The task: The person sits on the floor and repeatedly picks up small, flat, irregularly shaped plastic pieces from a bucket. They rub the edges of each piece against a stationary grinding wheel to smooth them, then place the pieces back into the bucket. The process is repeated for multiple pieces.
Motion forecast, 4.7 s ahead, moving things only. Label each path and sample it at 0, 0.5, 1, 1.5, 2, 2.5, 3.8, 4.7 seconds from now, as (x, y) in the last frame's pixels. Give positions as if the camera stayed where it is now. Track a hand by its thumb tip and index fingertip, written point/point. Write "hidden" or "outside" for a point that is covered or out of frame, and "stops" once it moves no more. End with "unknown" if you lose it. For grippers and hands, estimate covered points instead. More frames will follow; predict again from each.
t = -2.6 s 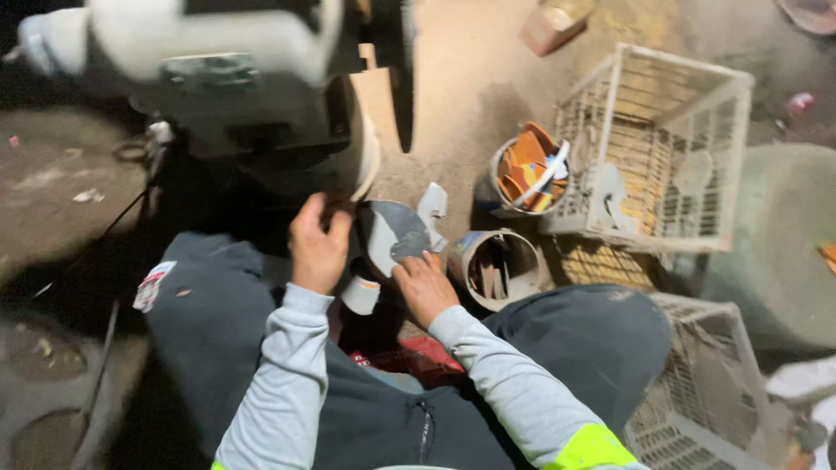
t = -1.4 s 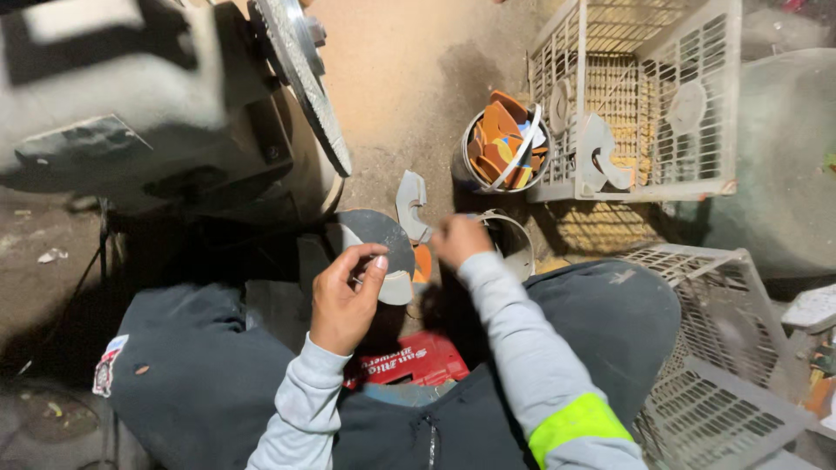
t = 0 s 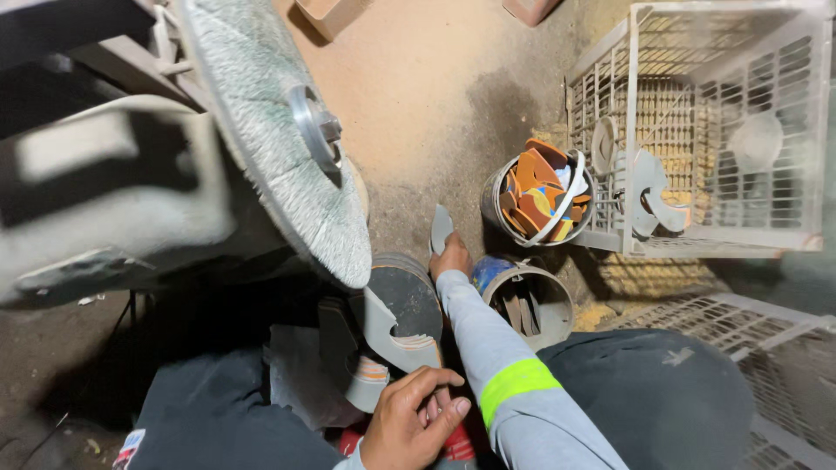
curved gray plastic pieces: (441, 231) (484, 232) (440, 386) (427, 395) (411, 385) (423, 384) (447, 428) (438, 386)
curved orange plastic piece: hidden hidden hidden hidden hidden hidden (472, 346) (489, 323)
left hand: (463, 402)/(457, 380) (438, 364)/(436, 342) (404, 339)/(405, 313) (391, 334)/(402, 309) (375, 331)/(387, 310) (397, 334)/(400, 326) (462, 368)/(467, 344) (416, 333)/(414, 323)
right hand: (434, 253)/(447, 239) (505, 231)/(495, 229) (460, 424)/(449, 383) (442, 454)/(435, 389) (545, 285)/(548, 282) (494, 287)/(501, 275) (488, 380)/(501, 339) (517, 365)/(505, 344)

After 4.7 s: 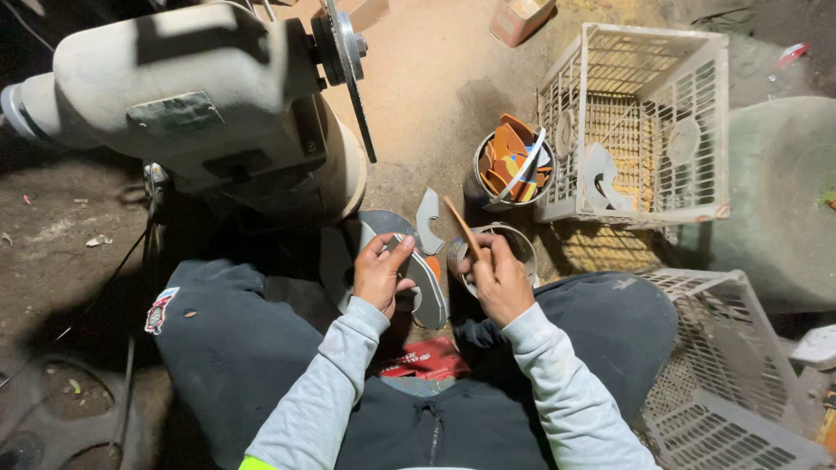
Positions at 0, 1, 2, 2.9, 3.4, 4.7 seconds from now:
curved gray plastic pieces: (423, 281) (413, 266) (402, 278) (377, 256) (374, 256) (392, 269)
curved orange plastic piece: (464, 230) (419, 263) (407, 278) hidden hidden hidden
left hand: (408, 240)/(407, 239) (387, 237)/(398, 223) (384, 231)/(399, 224) (338, 226)/(337, 214) (346, 228)/(343, 214) (392, 256)/(389, 246)
right hand: (484, 261)/(475, 248) (441, 279)/(430, 251) (416, 329)/(422, 299) (408, 290)/(399, 283) (401, 288)/(396, 281) (421, 240)/(435, 231)

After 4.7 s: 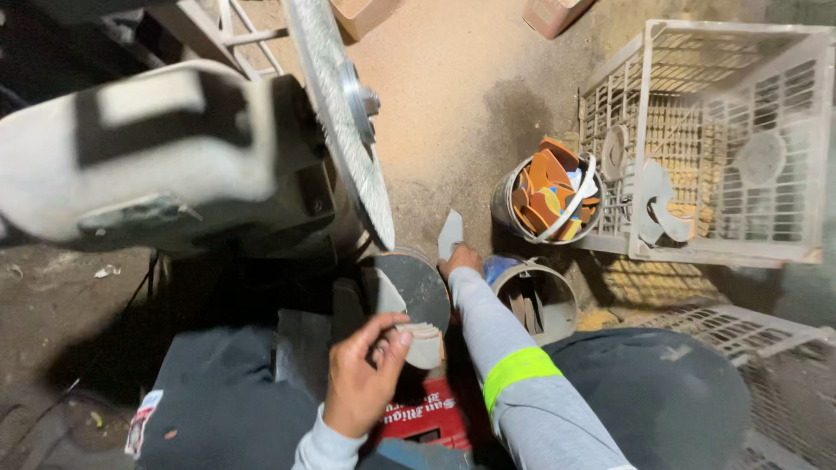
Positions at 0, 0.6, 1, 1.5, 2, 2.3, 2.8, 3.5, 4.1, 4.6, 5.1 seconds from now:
curved gray plastic pieces: (451, 234) (457, 221) (480, 234) (450, 325) (439, 344) (414, 354) (421, 359) (416, 372) (448, 469) (497, 442) (439, 347)
curved orange plastic piece: hidden hidden hidden hidden hidden hidden hidden (522, 298) (528, 352) (515, 305) (467, 324)
left hand: (409, 336)/(405, 319) (411, 344)/(407, 325) (426, 325)/(422, 298) (394, 304)/(409, 288) (380, 296)/(409, 299) (383, 302)/(401, 289) (378, 301)/(398, 283) (395, 309)/(410, 291) (500, 412)/(512, 402) (502, 407)/(499, 378) (397, 303)/(400, 301)
right hand: (440, 260)/(456, 247) (444, 243)/(462, 235) (515, 238)/(507, 242) (484, 346)/(483, 338) (467, 364)/(457, 335) (439, 407)/(426, 367) (535, 287)/(548, 283) (532, 310)/(548, 298) (565, 340)/(558, 334) (484, 329)/(479, 340) (500, 340)/(480, 341)

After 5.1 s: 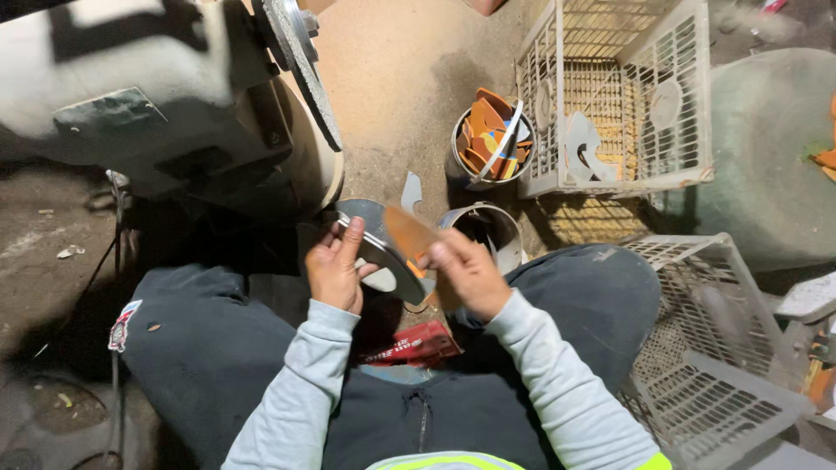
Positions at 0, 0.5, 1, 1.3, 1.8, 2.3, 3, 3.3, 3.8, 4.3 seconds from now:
curved gray plastic pieces: (392, 258) (395, 270) (392, 264) (381, 270) (373, 268) (378, 269) (377, 236) (355, 241) stops
curved orange plastic piece: (415, 240) (416, 240) (399, 264) (384, 269) hidden hidden hidden hidden hidden hidden
left hand: (354, 224)/(357, 226) (368, 226)/(380, 221) (374, 232)/(387, 221) (343, 224)/(360, 214) (336, 222)/(351, 209) (353, 225)/(372, 219) (306, 211)/(300, 192) (293, 216)/(289, 202) (301, 216)/(297, 206) (323, 225)/(325, 221)
right hand: (442, 248)/(428, 257) (427, 253)/(422, 226) (399, 288)/(393, 245) (398, 315)/(405, 288) (449, 255)/(437, 260) (404, 331)/(405, 299) (391, 292)/(402, 275) (379, 286)/(370, 273) (374, 287)/(366, 276) (458, 223)/(468, 226)

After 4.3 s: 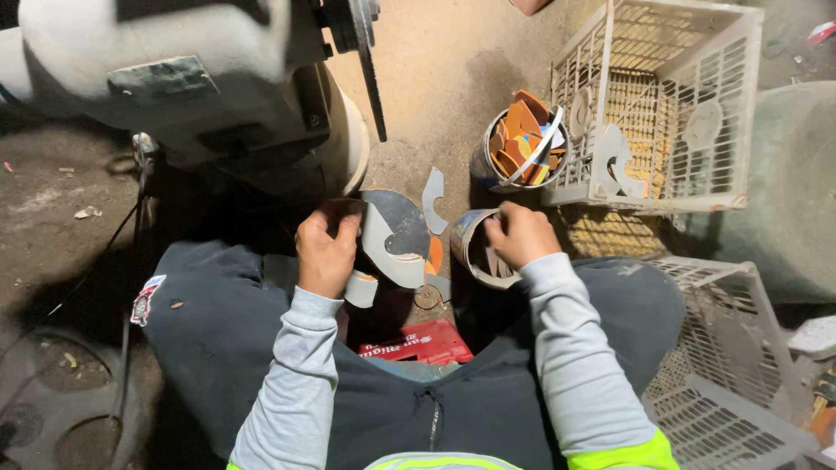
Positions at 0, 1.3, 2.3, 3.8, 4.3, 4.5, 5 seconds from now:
curved gray plastic pieces: (432, 200) (432, 200) (432, 200) (455, 136) (451, 243) (444, 253) (431, 258)
left hand: (354, 211)/(355, 207) (398, 226)/(395, 231) (403, 228)/(399, 231) (407, 230)/(404, 220) (426, 229)/(437, 234) (425, 236)/(434, 222) (429, 225)/(428, 206)
right hand: (485, 221)/(495, 224) (420, 283)/(435, 271) (428, 278)/(451, 264) (452, 152)/(455, 162) (457, 269)/(446, 265) (440, 287)/(442, 268) (422, 293)/(430, 268)

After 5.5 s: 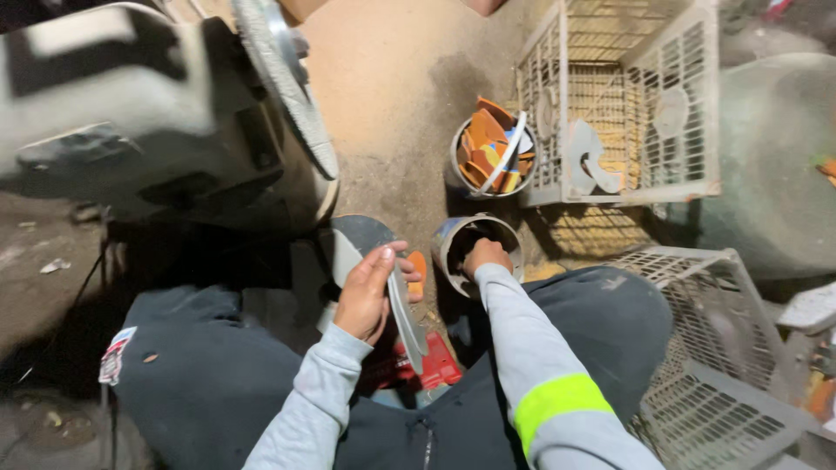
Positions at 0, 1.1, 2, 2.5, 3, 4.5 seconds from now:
curved gray plastic pieces: (404, 313) (396, 354) (413, 355) (398, 339) (390, 340) (420, 338)
gray C-shaped plastic piece: hidden (483, 264) (508, 254) hidden hidden hidden
curved orange plastic piece: hidden hidden hidden hidden (475, 250) (475, 270)
left hand: (388, 251)/(406, 246) (416, 270)/(429, 267) (413, 266)/(428, 263) (414, 268)/(429, 267) (412, 268)/(420, 258) (397, 265)/(398, 263)
right hand: (465, 256)/(480, 249) (509, 257)/(498, 248) (514, 240)/(521, 222) (473, 255)/(488, 250) (493, 245)/(496, 228) (502, 262)/(471, 296)

